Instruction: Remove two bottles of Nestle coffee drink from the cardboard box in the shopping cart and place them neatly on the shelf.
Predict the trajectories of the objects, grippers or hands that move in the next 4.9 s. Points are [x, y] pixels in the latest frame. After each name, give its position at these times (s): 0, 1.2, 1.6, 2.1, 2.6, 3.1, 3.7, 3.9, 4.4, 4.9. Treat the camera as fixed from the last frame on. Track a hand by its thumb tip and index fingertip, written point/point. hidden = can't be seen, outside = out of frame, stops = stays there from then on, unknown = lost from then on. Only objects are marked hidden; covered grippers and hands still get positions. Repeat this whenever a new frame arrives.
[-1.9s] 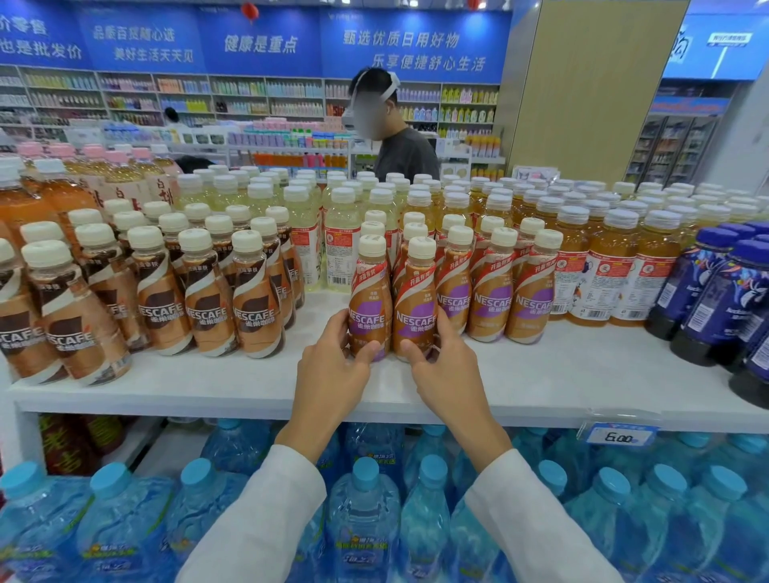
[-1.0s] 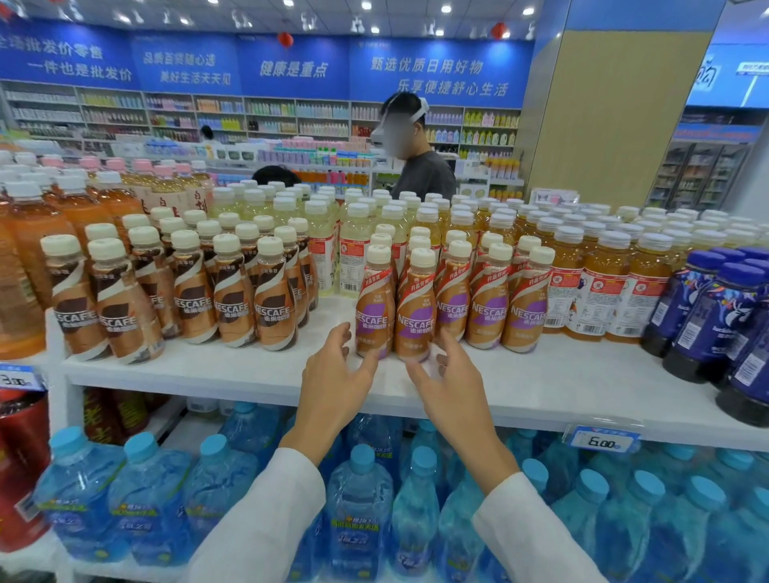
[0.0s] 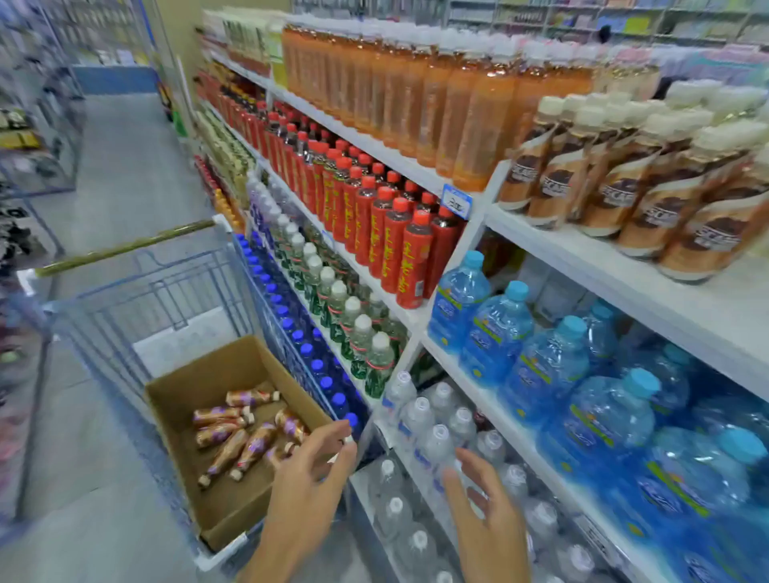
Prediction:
Nescafe coffee bottle with purple label: [275, 458] [275, 458] [275, 458] [290, 470] [238, 445] [214, 446] [192, 406] [191, 372] [218, 332] [458, 395]
Nescafe coffee bottle with purple label: hidden [301, 450] [301, 450] [301, 450] [301, 450] [297, 450] [252, 397] [242, 366] [291, 352] [544, 453]
left hand: [344, 444]/[345, 426] [196, 433]/[198, 423] [252, 423]/[252, 425] [280, 477]/[287, 455] [242, 438]/[238, 460] [214, 436]/[224, 456] [194, 394]/[206, 419] [196, 366]/[208, 386] [230, 339]/[250, 349] [471, 407]/[471, 404]
right hand: [429, 472]/[435, 456] [259, 410]/[263, 406] [280, 410]/[282, 408] [284, 466]/[283, 455] [274, 422]/[277, 421] [295, 462]/[312, 439] [237, 394]/[257, 391] [230, 364]/[248, 359] [283, 356]/[308, 336] [519, 451]/[565, 425]

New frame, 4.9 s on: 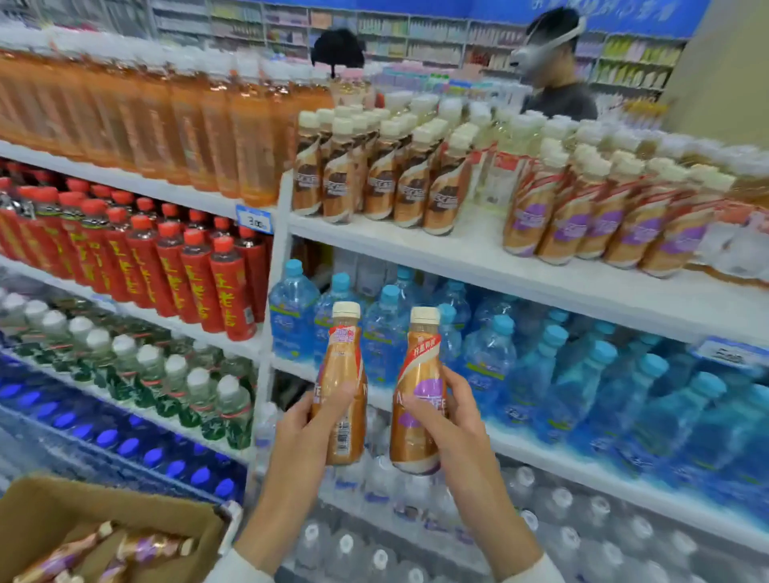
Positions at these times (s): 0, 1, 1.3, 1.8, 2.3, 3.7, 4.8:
Nescafe coffee bottle with purple label: [341, 385] [635, 234] [638, 232] [636, 231] [643, 229] [635, 220] [632, 225]
Nescafe coffee bottle with purple label: [418, 392] [681, 241] [675, 245] [680, 242] [680, 241] [669, 230] [673, 233]
left hand: [355, 388]/[352, 389] [635, 250]/[610, 230] [638, 254]/[608, 230] [618, 281]/[598, 241] [632, 274]/[598, 242] [623, 260]/[591, 239] [452, 386]/[436, 369]
right hand: [403, 400]/[422, 365] [650, 252]/[680, 226] [637, 265]/[670, 236] [636, 274]/[677, 252] [636, 278]/[675, 257] [627, 263]/[663, 244] [560, 394]/[568, 372]

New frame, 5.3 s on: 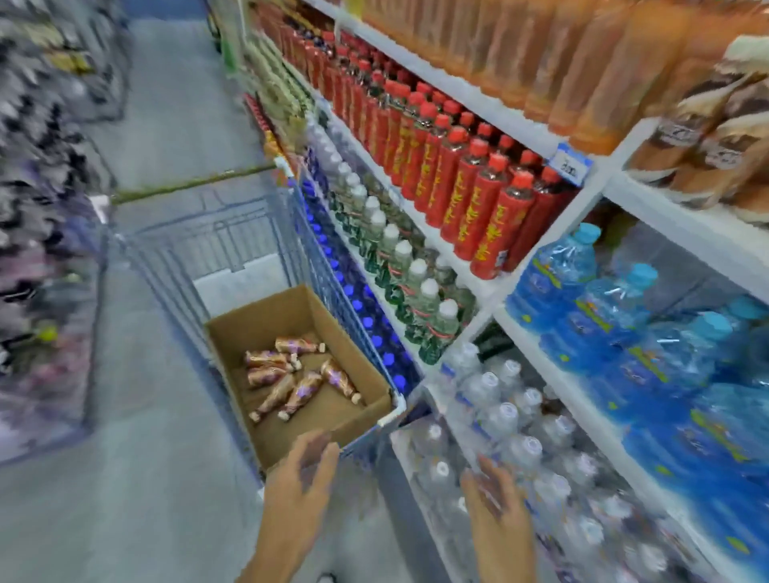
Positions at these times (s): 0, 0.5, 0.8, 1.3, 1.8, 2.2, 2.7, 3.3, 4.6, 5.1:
Nescafe coffee bottle with purple label: [302, 394] [302, 394] [302, 394] [302, 394] [296, 396] [264, 402] [237, 402] [234, 333] outside outside
Nescafe coffee bottle with purple label: [274, 397] [274, 397] [274, 397] [274, 397] [274, 397] [274, 397] [281, 400] [282, 320] outside outside
left hand: [330, 446]/[330, 433] [224, 430]/[226, 422] [251, 376]/[252, 369] [286, 362]/[298, 375] [301, 373]/[308, 381] [268, 388]/[268, 394] [242, 388]/[241, 396] [238, 338]/[239, 334] outside outside
right hand: [453, 476]/[462, 458] [339, 404]/[345, 395] [339, 364]/[342, 356] [337, 361]/[340, 355] [325, 388]/[321, 373] [276, 368]/[273, 359] [287, 404]/[289, 395] [264, 328]/[279, 325] outside outside

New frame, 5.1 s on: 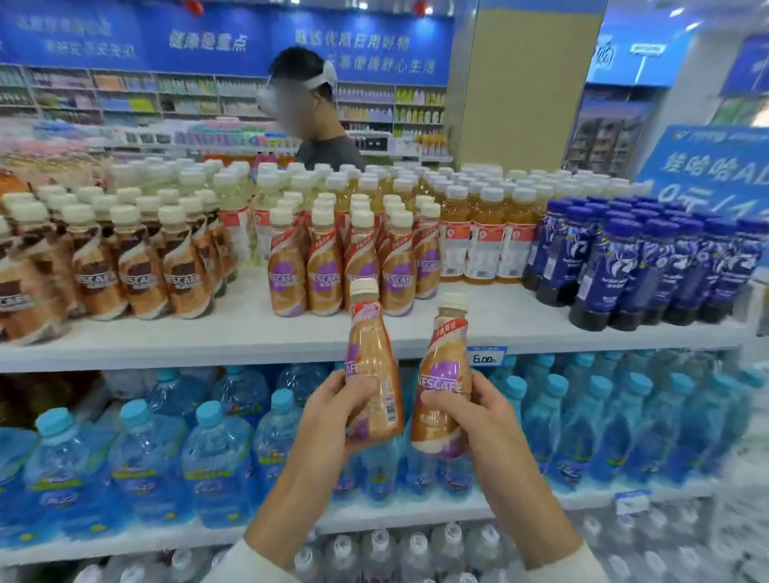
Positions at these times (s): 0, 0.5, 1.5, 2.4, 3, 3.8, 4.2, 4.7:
Nescafe coffee bottle with purple label: [371, 362] [388, 267] [355, 285] [274, 282] stops
Nescafe coffee bottle with purple label: [442, 376] [434, 271] [439, 274] [436, 265] [436, 265] [435, 264] [439, 264] hidden
left hand: [380, 389]/[383, 383] [404, 297]/[370, 273] [372, 319]/[333, 296] [299, 317]/[260, 294] [301, 311]/[263, 289] [304, 320]/[257, 295] [280, 365]/[241, 342] outside
right hand: [418, 399]/[429, 377] [417, 293]/[428, 270] [419, 307]/[442, 278] [419, 292]/[443, 266] [415, 296]/[444, 269] [418, 298]/[443, 271] [435, 342]/[446, 317] [303, 574]/[295, 549]

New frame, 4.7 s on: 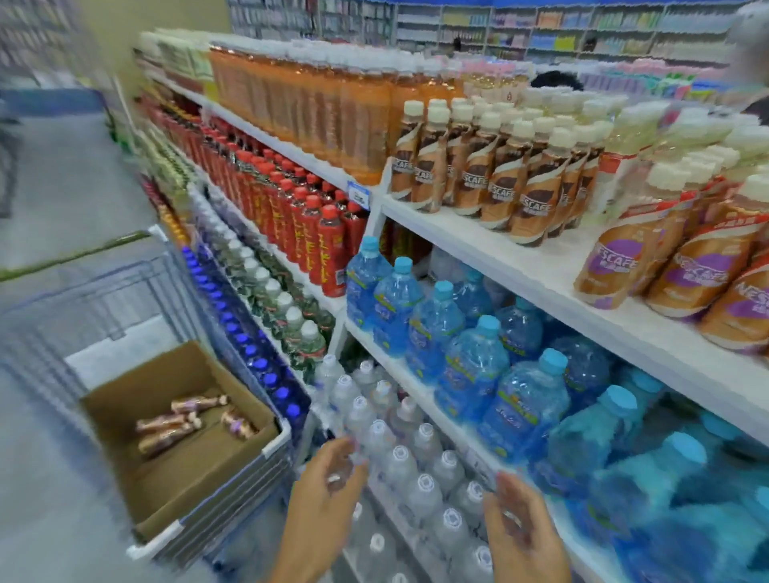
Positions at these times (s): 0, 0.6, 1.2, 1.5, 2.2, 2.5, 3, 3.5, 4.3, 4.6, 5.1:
Nescafe coffee bottle with purple label: [167, 439] [167, 439] [167, 439] [167, 439] [169, 434] [164, 444] [128, 447] [114, 410] [246, 374] [367, 411] [582, 427]
Nescafe coffee bottle with purple label: [238, 424] [238, 424] [238, 424] [238, 424] [238, 424] [238, 424] [231, 424] [196, 414] [293, 392] [421, 458] [670, 516]
left hand: [361, 464]/[357, 446] [88, 558]/[80, 544] [89, 479]/[86, 470] [116, 422]/[114, 417] [163, 437]/[154, 430] [169, 445]/[161, 457] [142, 434]/[133, 450] [121, 402]/[118, 416] [246, 388]/[254, 390] [378, 445]/[378, 431] [589, 469]/[583, 452]
right hand: [472, 503]/[480, 480] [251, 502]/[256, 483] [201, 430]/[204, 423] [209, 387]/[212, 383] [194, 435]/[197, 429] [199, 423]/[199, 427] [227, 407]/[228, 422] [177, 403]/[180, 412] [253, 394]/[285, 385] [383, 472]/[410, 451] [615, 514]/[638, 494]

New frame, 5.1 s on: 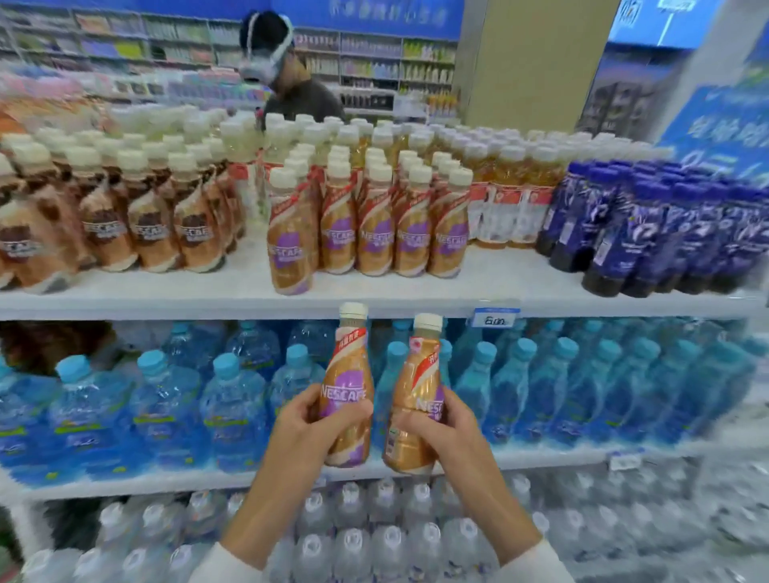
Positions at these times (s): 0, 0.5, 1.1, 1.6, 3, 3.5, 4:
Nescafe coffee bottle with purple label: [347, 387] [378, 237] [377, 240] [377, 241] [334, 236] stops
Nescafe coffee bottle with purple label: [417, 396] [433, 240] [434, 240] [422, 241] [378, 236] stops
left hand: [367, 414]/[358, 402] [403, 257]/[379, 238] [399, 273]/[361, 239] [398, 276]/[357, 249] [352, 278]/[318, 256] [352, 279]/[321, 260] [330, 269]/[308, 254]
right hand: [395, 425]/[398, 399] [407, 255]/[429, 233] [413, 275]/[438, 236] [404, 275]/[432, 246] [360, 268]/[390, 245] stops

